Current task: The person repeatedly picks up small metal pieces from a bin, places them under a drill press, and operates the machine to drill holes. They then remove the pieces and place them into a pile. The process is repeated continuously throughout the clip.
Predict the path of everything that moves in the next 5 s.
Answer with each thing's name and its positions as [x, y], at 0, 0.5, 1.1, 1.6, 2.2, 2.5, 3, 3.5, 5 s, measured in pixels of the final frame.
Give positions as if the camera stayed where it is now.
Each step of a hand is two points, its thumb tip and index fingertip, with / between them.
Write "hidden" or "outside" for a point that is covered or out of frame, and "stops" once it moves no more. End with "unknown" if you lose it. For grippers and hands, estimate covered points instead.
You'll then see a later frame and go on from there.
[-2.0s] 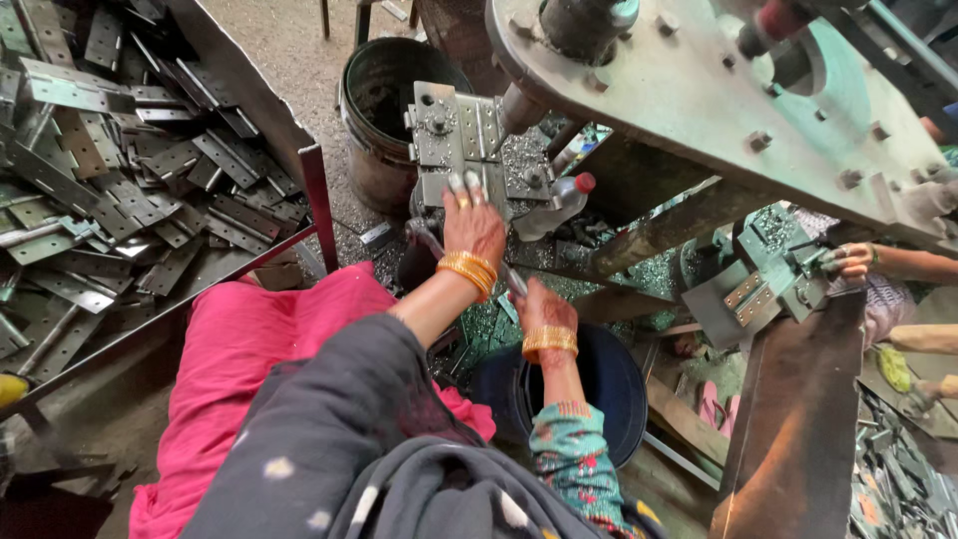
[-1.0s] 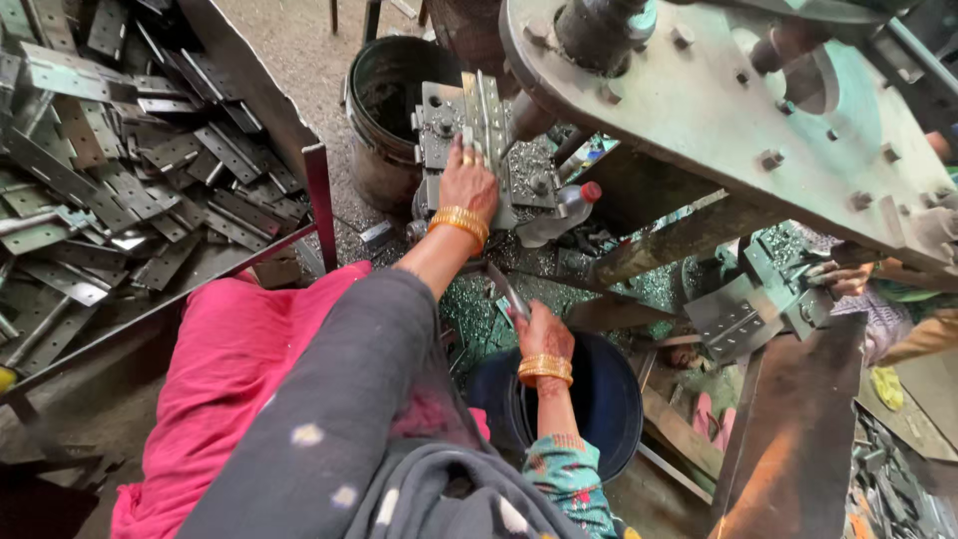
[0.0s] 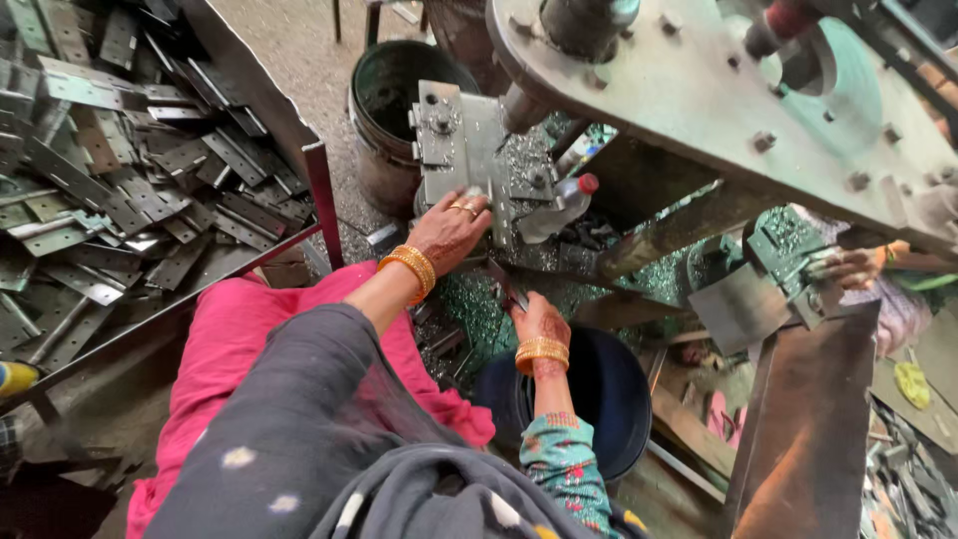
steel hinge: [482, 205] [484, 185] [488, 167] [485, 155] [480, 118] [477, 123] stops
steel hinge: [244, 229] [244, 229] [244, 229] [244, 229] [244, 229] [241, 225] [236, 218] [231, 212] [490, 196]
drill press lever handle: [506, 284] [508, 280] [497, 302] [497, 298] [503, 275] [502, 298] [501, 300] [502, 286] [514, 275]
left hand: [483, 228]/[490, 217] [480, 211]/[476, 199] [485, 187]/[476, 198] [482, 185]/[480, 181] [479, 171]/[476, 161] [463, 166]/[461, 154] [246, 203]/[246, 194] [252, 224]/[254, 220] [492, 232]/[482, 223]
right hand: [513, 305]/[529, 299] [507, 301]/[525, 306] [494, 317]/[508, 320] [492, 317]/[504, 320] [508, 312]/[526, 316] [502, 318]/[516, 319] [501, 316]/[516, 317] [507, 317]/[526, 314] [517, 291]/[533, 290]

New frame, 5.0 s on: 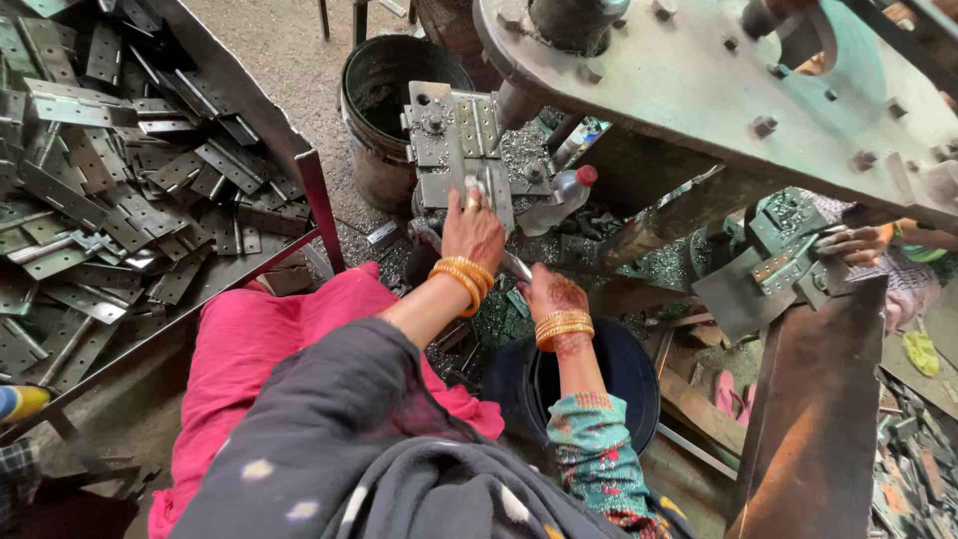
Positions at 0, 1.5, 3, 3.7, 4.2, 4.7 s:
steel hinge: [485, 190] [465, 116] [486, 183] [478, 157] [470, 145] [473, 133]
drill press lever handle: [515, 268] [503, 275] [511, 270] [506, 287] [492, 294] [497, 297]
left hand: [491, 226]/[480, 217] [472, 157]/[464, 141] [481, 212]/[476, 207] [478, 197]/[469, 199] [476, 179]/[471, 173] [470, 178]/[468, 164]
right hand: [519, 284]/[535, 282] [513, 314]/[526, 315] [515, 286]/[535, 287] [504, 305]/[519, 308] [485, 306]/[500, 306] [491, 313]/[504, 311]

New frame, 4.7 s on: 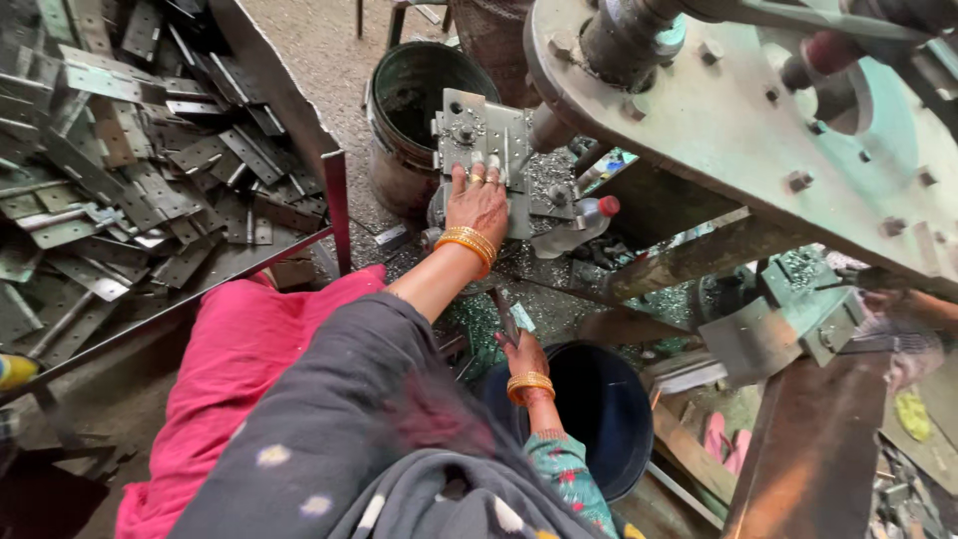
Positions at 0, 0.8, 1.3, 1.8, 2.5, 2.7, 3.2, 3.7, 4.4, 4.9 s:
steel hinge: [503, 153] [504, 138] [504, 138] [504, 138] [504, 138] [510, 128] [509, 117] hidden hidden hidden
steel hinge: [251, 154] [251, 154] [245, 144] [357, 234] [503, 198] [510, 182] [509, 171] [508, 151] [517, 244] [502, 202]
drill press lever handle: [504, 316] [514, 318] [523, 310] [503, 310] [520, 300] [508, 314] [511, 317] [518, 313] [517, 299] [518, 296]
left hand: [494, 196]/[493, 182] [304, 209]/[292, 207] [287, 179]/[262, 160] [347, 233]/[342, 212] [507, 215]/[499, 219] [505, 214]/[499, 216] [508, 201]/[504, 184] [501, 189]/[501, 170] [506, 241]/[519, 225] [500, 233]/[493, 210]
right hand: [497, 332]/[510, 331] [509, 332]/[529, 335] [517, 333]/[535, 340] [496, 329]/[515, 332] [520, 328]/[538, 330] [500, 331]/[512, 330] [509, 340]/[521, 338] [517, 336]/[531, 340] [520, 317]/[538, 320] [519, 314]/[539, 319]

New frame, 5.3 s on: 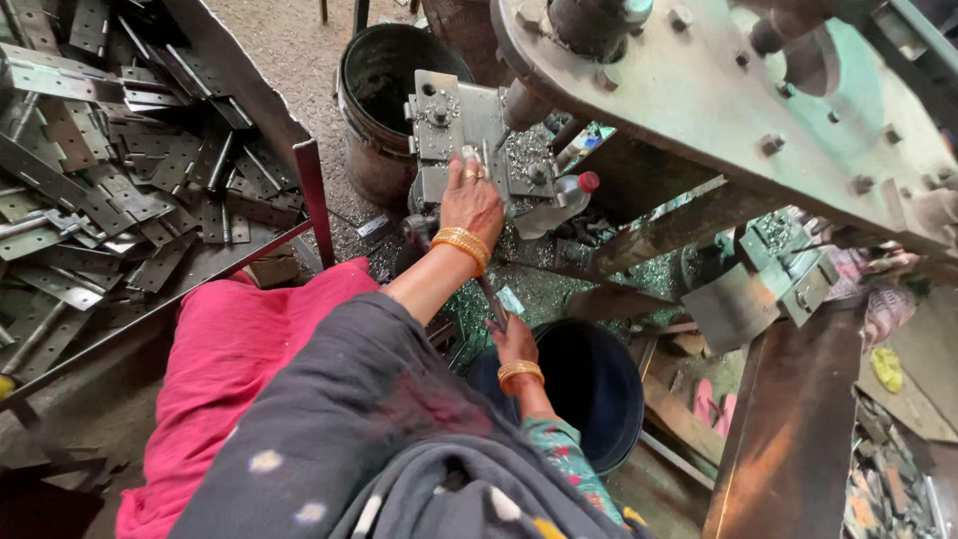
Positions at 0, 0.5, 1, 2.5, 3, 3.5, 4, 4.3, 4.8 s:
steel hinge: [484, 166] [496, 155] [488, 136] [491, 125] [491, 125] [487, 109] [487, 94] [486, 90] hidden
steel hinge: [262, 211] [262, 211] [262, 211] [231, 207] [493, 193] [491, 163] [491, 149] [490, 144] [493, 118]
drill press lever handle: [493, 301] [501, 305] [504, 300] [504, 296] [504, 308] [505, 284] [501, 301] [512, 282] [504, 291]
left hand: [493, 201]/[484, 190] [493, 178]/[488, 161] [485, 186]/[483, 167] [249, 208]/[230, 188] [508, 218]/[503, 199] [493, 190]/[483, 178] [487, 178]/[488, 155] [481, 174]/[480, 156] [489, 155]/[486, 134]
right hand: [490, 317]/[505, 318] [496, 318]/[510, 318] [499, 320]/[516, 323] [499, 312]/[513, 312] [501, 328]/[520, 325] [505, 309]/[522, 309] stops

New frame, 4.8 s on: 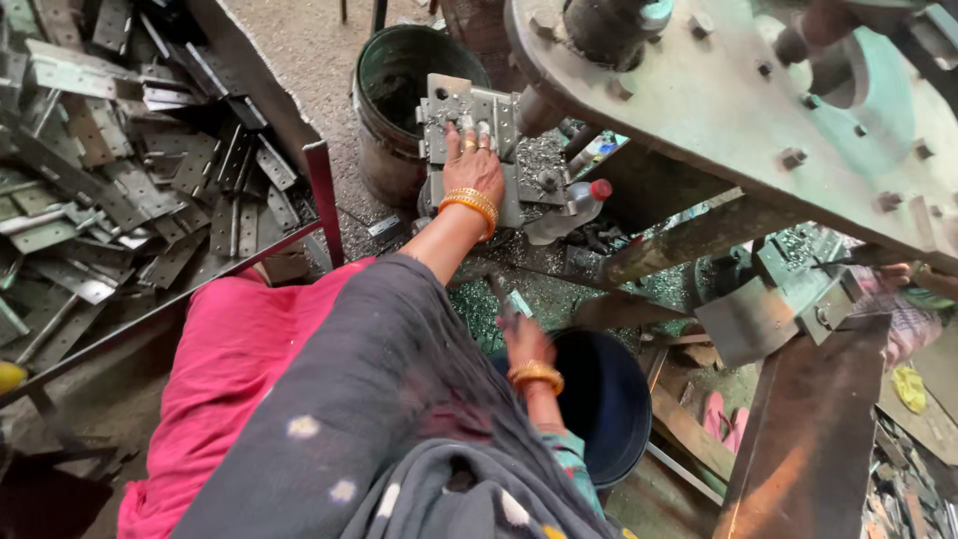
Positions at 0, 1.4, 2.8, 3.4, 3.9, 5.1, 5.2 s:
steel hinge: [493, 124] [488, 173] [493, 131] [494, 125] [494, 125] [494, 125] [491, 132]
steel hinge: [230, 154] [230, 154] [230, 154] [230, 154] [231, 148] [495, 191] [493, 185]
drill press lever handle: [503, 296] [507, 295] [505, 291] [502, 299] [521, 304] [513, 288] [511, 297]
left hand: [489, 160]/[486, 140] [500, 202]/[481, 193] [494, 173]/[486, 154] [316, 199]/[312, 207] [254, 162]/[243, 153] [497, 216]/[485, 210] [497, 210]/[484, 208]
right hand: [506, 321]/[520, 321] [502, 316]/[521, 318] [509, 321]/[524, 321] [501, 317]/[519, 319] [517, 321]/[534, 322] [520, 309]/[534, 305] [511, 317]/[527, 318]

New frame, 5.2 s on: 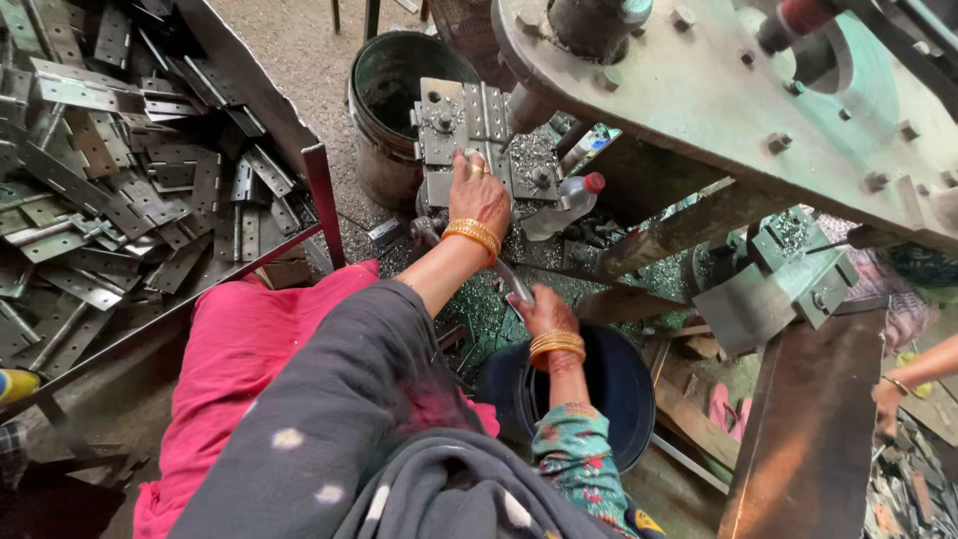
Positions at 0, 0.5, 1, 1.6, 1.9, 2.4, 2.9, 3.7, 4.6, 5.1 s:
steel hinge: [484, 114] [485, 86] [492, 90] hidden hidden hidden hidden hidden hidden hidden
steel hinge: [488, 168] [489, 142] [496, 145] [487, 135] [486, 136] [485, 128] [519, 172] [493, 168] [482, 143] [483, 130]
left hand: [494, 194]/[481, 192] [492, 189]/[485, 172] [489, 177]/[485, 162] [483, 175]/[473, 159] [482, 178]/[480, 162] [482, 166]/[480, 152] [519, 194]/[512, 196] [494, 193]/[483, 173] [486, 182]/[475, 168] [480, 175]/[473, 157]
right hand: [513, 301]/[529, 301] [498, 300]/[509, 309] [498, 308]/[510, 311] [509, 301]/[524, 310] [502, 310]/[519, 318] [510, 313]/[526, 314] [509, 303]/[532, 298] [509, 310]/[527, 318] [510, 316]/[525, 324] [508, 303]/[528, 312]

